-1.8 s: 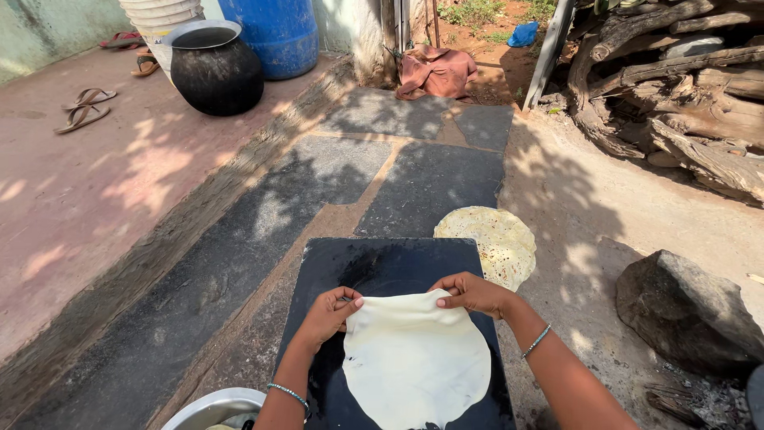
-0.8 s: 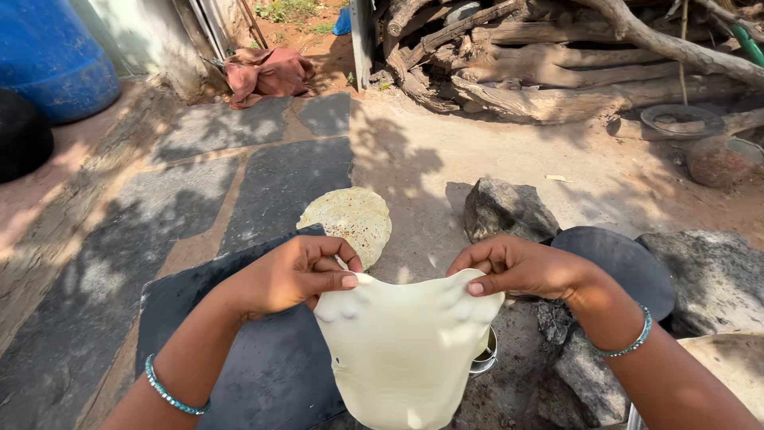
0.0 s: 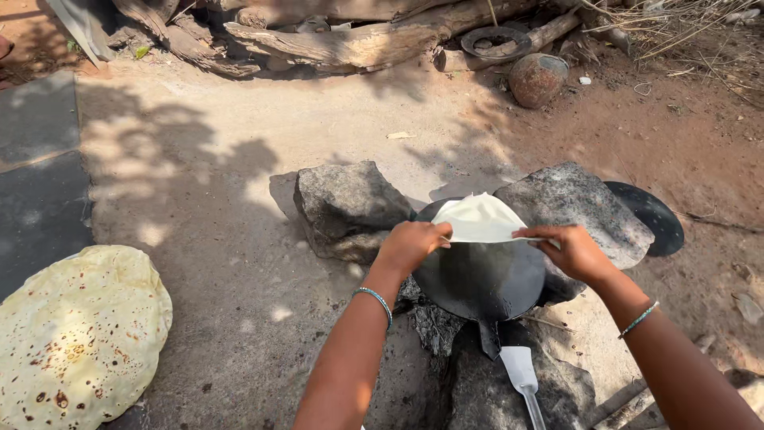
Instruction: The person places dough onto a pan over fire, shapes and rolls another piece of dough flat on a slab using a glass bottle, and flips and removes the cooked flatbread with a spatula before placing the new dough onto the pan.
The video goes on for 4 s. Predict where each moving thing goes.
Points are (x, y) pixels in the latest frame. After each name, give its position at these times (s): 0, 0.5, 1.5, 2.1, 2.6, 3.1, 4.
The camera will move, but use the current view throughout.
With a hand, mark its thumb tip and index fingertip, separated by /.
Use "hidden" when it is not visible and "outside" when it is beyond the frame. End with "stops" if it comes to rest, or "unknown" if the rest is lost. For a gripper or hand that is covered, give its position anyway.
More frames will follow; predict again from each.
large thin round flatbread dough: (480, 220) (484, 251) (480, 256) (480, 256) (480, 256) (480, 256) hidden
left hand: (449, 243)/(446, 237) (451, 324)/(439, 309) (452, 311)/(434, 281) (457, 308)/(435, 275) (415, 307)/(398, 273) outside unknown
right hand: (529, 247)/(513, 234) (523, 308)/(516, 304) (559, 245)/(544, 236) (546, 268)/(531, 276) (572, 271)/(567, 262) (314, 380)/(318, 363) outside

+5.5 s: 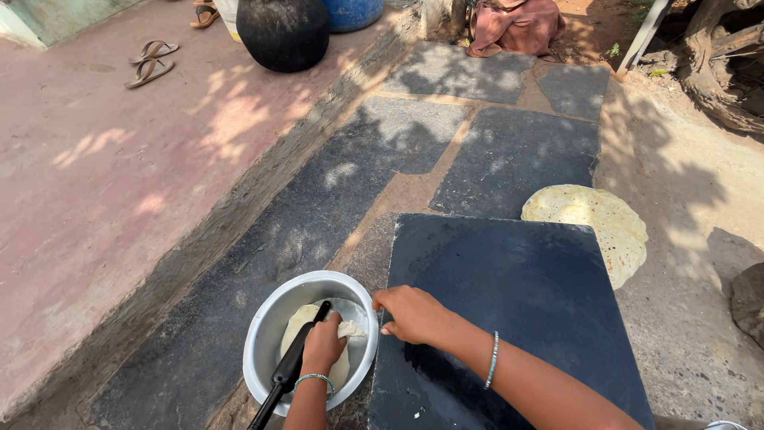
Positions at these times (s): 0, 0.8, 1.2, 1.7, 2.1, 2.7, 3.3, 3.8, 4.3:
small piece of dough: hidden hidden hidden hidden (335, 328) (329, 327) (422, 264) (509, 300) (587, 306)
large lump of dough: (313, 343) (306, 334) (309, 337) (308, 335) (315, 343) (314, 343) (327, 351) stops
left hand: (342, 340)/(339, 326) (342, 350)/(312, 311) (341, 338)/(331, 330) (346, 340)/(333, 339) (346, 345)/(334, 332) (335, 340)/(325, 332) (333, 311)/(323, 299) (500, 261)/(516, 262) (528, 265)/(568, 239)
right hand: (388, 339)/(381, 310) (329, 326)/(331, 317) (323, 330)/(340, 323) (334, 336)/(339, 322) (334, 325)/(324, 314) (335, 341)/(333, 327) (473, 264)/(422, 247) (570, 294)/(550, 289) (636, 290)/(581, 239)

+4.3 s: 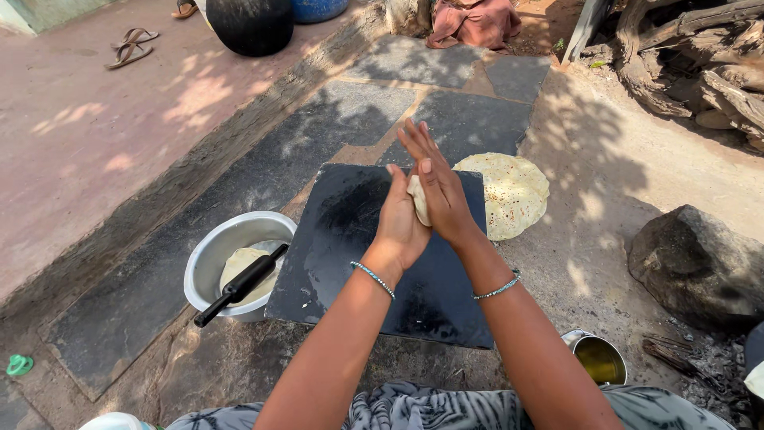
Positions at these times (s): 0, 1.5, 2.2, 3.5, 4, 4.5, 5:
small piece of dough: (419, 199) (444, 180) (414, 238) (411, 230) (393, 230) (394, 236) (398, 242)
left hand: (379, 170)/(426, 160) (369, 127)/(387, 114) (332, 166)/(347, 176) (370, 194)/(363, 191) (368, 193)/(362, 191) (368, 196)/(360, 192) (399, 255)/(393, 230)
right hand: (424, 167)/(401, 138) (478, 151)/(440, 133) (410, 274)/(410, 236) (409, 227)/(411, 217) (385, 266)/(389, 223) (402, 214)/(396, 211) (563, 293)/(561, 295)

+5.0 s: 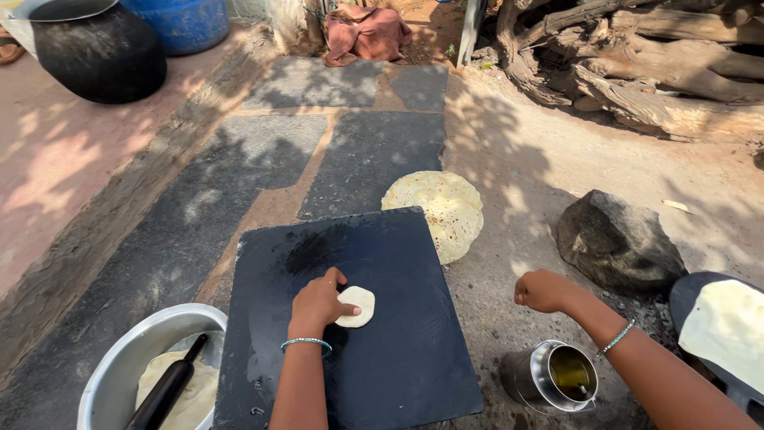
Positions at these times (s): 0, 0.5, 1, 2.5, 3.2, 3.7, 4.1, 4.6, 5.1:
small piece of dough: (355, 307) (364, 291) (318, 257) (269, 256) (326, 314) (334, 307) (333, 301) stops
dark glass bottle rolling pin: (161, 398) (161, 398) (161, 398) (161, 398) (161, 398) (168, 397) (133, 381) (345, 312) (346, 324)
left hand: (358, 315)/(343, 287) (365, 293)/(357, 280) (326, 255)/(319, 235) (245, 246)/(266, 248) (266, 264)/(251, 265) (169, 426)/outside (98, 390)/outside (292, 303)/(283, 321) (313, 332)/(273, 284)
right hand: (522, 302)/(520, 304) (564, 401)/(557, 399) unknown

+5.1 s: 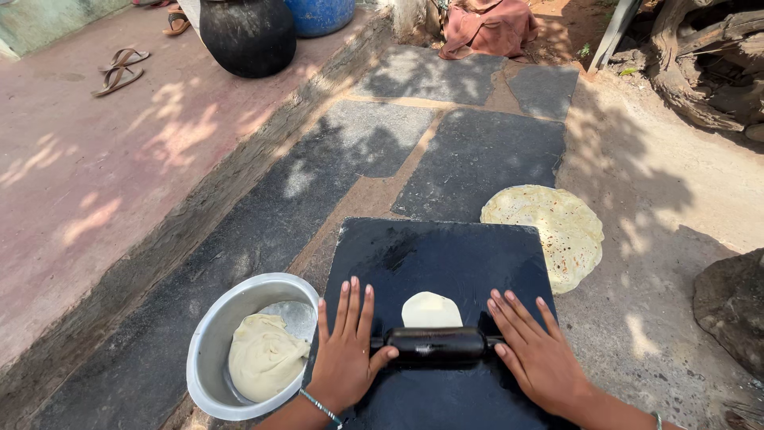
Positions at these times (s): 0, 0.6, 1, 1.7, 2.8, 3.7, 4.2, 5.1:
dark glass bottle rolling pin: (434, 344) (438, 332) (387, 321) (346, 291) (433, 329) (331, 272) (364, 282) (435, 283)
left hand: (399, 342)/(368, 283) (398, 342)/(371, 293) (361, 367)/(350, 357) (315, 324)/(335, 353) (401, 332)/(372, 273) (318, 315)/(336, 339) (338, 309)/(333, 326) (387, 270)/(376, 277)
right hand: (499, 339)/(495, 296) (498, 332)/(494, 290) (502, 257)/(491, 254) (451, 311)/(453, 308) (487, 311)/(481, 277) (421, 298)/(424, 281) (488, 312)/(502, 303) (481, 250)/(479, 228)

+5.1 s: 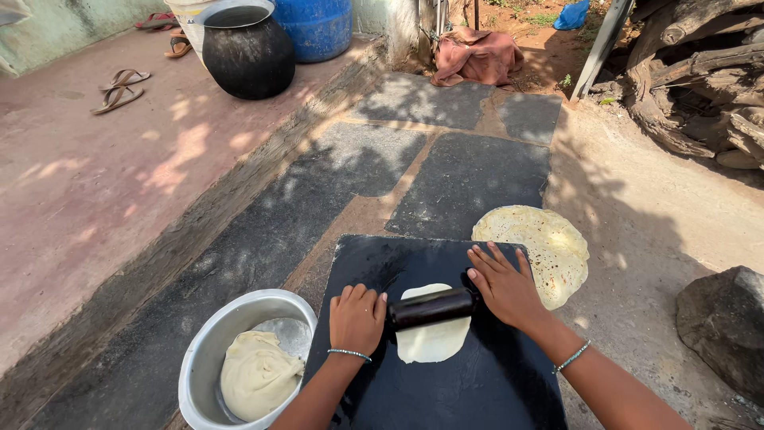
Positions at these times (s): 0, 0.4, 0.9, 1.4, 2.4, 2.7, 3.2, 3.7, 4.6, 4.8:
small piece of dough: (432, 325) (432, 325) (427, 347) (422, 356) (428, 369) (430, 367) (433, 364) (438, 363) (439, 367) (430, 383)
dark glass bottle rolling pin: (431, 308) (435, 377) (337, 285) (351, 297) (317, 282) (315, 282) (326, 273) (335, 273) (379, 278) (371, 275)
left hand: (383, 295)/(372, 303) (386, 394)/(376, 346) (347, 349)/(329, 361) (331, 340)/(339, 371) (310, 317)/(337, 350) (310, 315)/(337, 347) (320, 308)/(346, 341) (331, 314)/(354, 343) (370, 328)/(370, 359) (364, 324)/(366, 354)
right hand: (475, 276)/(472, 254) (497, 387)/(493, 341) (433, 374)/(439, 321) (412, 329)/(404, 298) (419, 351)/(409, 339) (423, 335)/(412, 332) (418, 338)/(417, 332) (428, 421)/(418, 361) (453, 348)/(467, 334) (421, 367)/(438, 354)

